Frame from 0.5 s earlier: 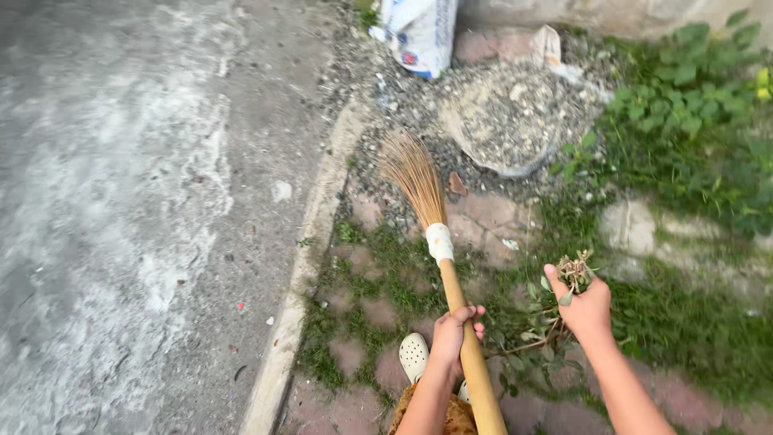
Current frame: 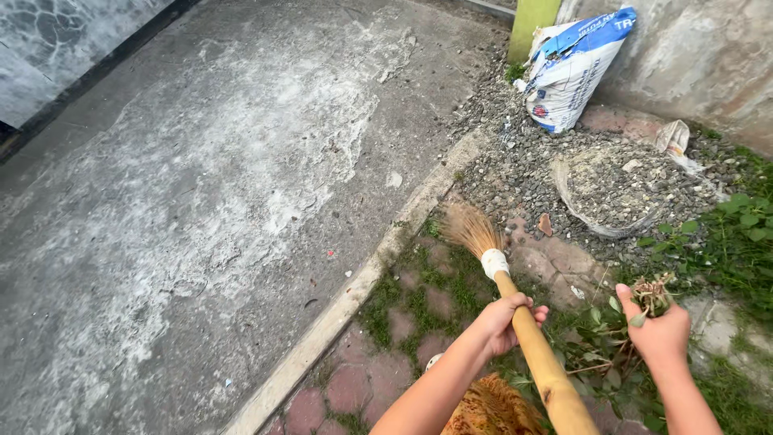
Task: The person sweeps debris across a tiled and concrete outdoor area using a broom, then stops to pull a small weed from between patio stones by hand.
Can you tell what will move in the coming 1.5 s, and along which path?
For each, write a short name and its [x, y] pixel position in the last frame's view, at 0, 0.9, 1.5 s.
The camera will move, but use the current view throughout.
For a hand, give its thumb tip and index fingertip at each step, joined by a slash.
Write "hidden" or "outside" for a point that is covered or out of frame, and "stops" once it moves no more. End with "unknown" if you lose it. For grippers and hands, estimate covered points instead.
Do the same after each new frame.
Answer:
bamboo-handled broom: [517, 308] outside outside
bunch of leafy weeds: [620, 338] outside outside
left hand: [528, 301]/[531, 304] outside outside
right hand: [621, 290]/[634, 302] outside unknown

